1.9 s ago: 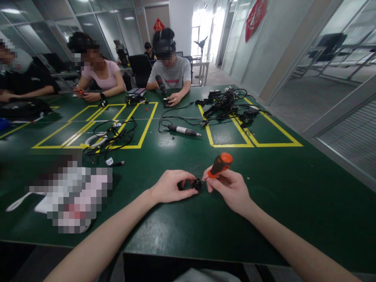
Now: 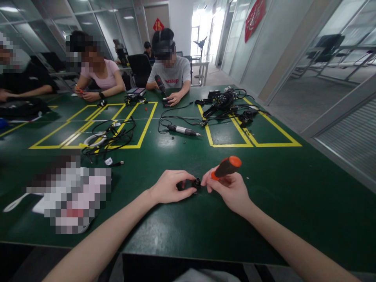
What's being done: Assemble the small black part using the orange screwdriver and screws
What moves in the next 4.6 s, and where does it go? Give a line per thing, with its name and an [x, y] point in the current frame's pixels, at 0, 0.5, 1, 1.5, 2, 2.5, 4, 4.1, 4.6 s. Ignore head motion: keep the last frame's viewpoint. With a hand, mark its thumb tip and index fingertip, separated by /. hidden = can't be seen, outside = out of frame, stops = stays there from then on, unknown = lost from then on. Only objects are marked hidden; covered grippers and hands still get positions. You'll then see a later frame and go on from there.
orange and black screwdriver: [217, 173] [212, 174] [212, 169] [213, 168] [212, 167] [215, 169] [216, 171] [216, 173] [216, 170]
right hand: [204, 180]/[207, 183] [206, 181]/[204, 179] [208, 177]/[203, 178] [210, 175]/[202, 178] [210, 175]/[203, 177] [210, 177]/[206, 179] [208, 178]/[204, 177] stops

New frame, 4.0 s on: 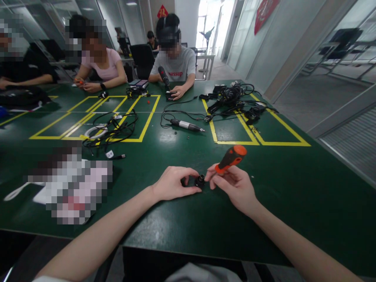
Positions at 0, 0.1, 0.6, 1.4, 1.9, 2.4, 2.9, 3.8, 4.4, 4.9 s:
right hand: [212, 175]/[207, 174] [209, 176]/[209, 176] [211, 175]/[210, 174] [209, 175]/[209, 174] [210, 176]/[210, 173] [213, 175]/[208, 172] [213, 175]/[210, 175] [216, 174]/[210, 175] [215, 175]/[211, 183] [216, 172]/[210, 176]

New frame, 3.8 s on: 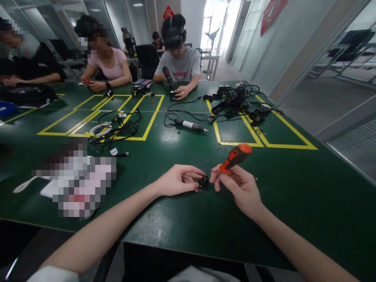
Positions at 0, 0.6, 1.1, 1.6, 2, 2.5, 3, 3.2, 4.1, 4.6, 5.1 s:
orange and black screwdriver: [226, 167] [225, 170] [227, 165] [226, 168] [227, 180] [227, 175] [225, 174] [221, 170] [226, 169] [228, 174] [228, 174]
right hand: [219, 174]/[213, 175] [218, 175]/[214, 183] [220, 172]/[213, 176] [215, 174]/[213, 178] [211, 182]/[214, 184] [214, 179]/[214, 182] [213, 180]/[214, 180] [215, 176]/[212, 180] [213, 176]/[210, 179] [212, 178]/[213, 176] [213, 177]/[211, 181]

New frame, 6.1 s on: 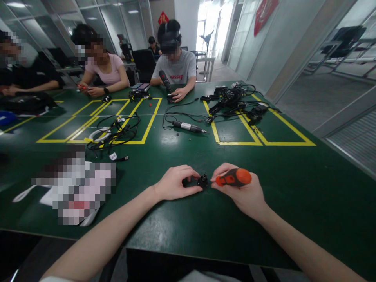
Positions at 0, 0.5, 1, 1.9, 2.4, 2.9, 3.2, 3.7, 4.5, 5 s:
orange and black screwdriver: [222, 180] [225, 170] [223, 168] [227, 173] [226, 172] [226, 175] [224, 167] [224, 167] [227, 170] [225, 173]
right hand: [208, 182]/[212, 185] [213, 177]/[214, 177] [215, 177]/[213, 177] [215, 177]/[216, 182] [214, 176]/[214, 180] [213, 180]/[216, 181] [218, 174]/[211, 175] [218, 174]/[213, 175] [216, 174]/[217, 178] [213, 178]/[214, 180]

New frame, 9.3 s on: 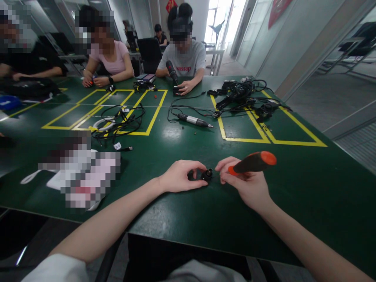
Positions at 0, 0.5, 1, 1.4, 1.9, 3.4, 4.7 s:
orange and black screwdriver: [235, 169] [236, 165] [245, 157] [252, 153] [254, 171] [254, 178] [247, 165]
small black part: [204, 175] [205, 175] [204, 174] [196, 165] [197, 169] [196, 165] [184, 147]
left hand: [207, 185]/[207, 174] [208, 187]/[208, 173] [208, 185]/[208, 172] [199, 164]/[199, 168] [200, 174]/[209, 165] [209, 172]/[209, 161] [186, 151]/[190, 140]
right hand: [218, 173]/[222, 178] [221, 170]/[221, 175] [232, 162]/[220, 169] [237, 160]/[225, 166] [225, 168]/[218, 173] [225, 172]/[216, 175] [225, 158]/[218, 160]

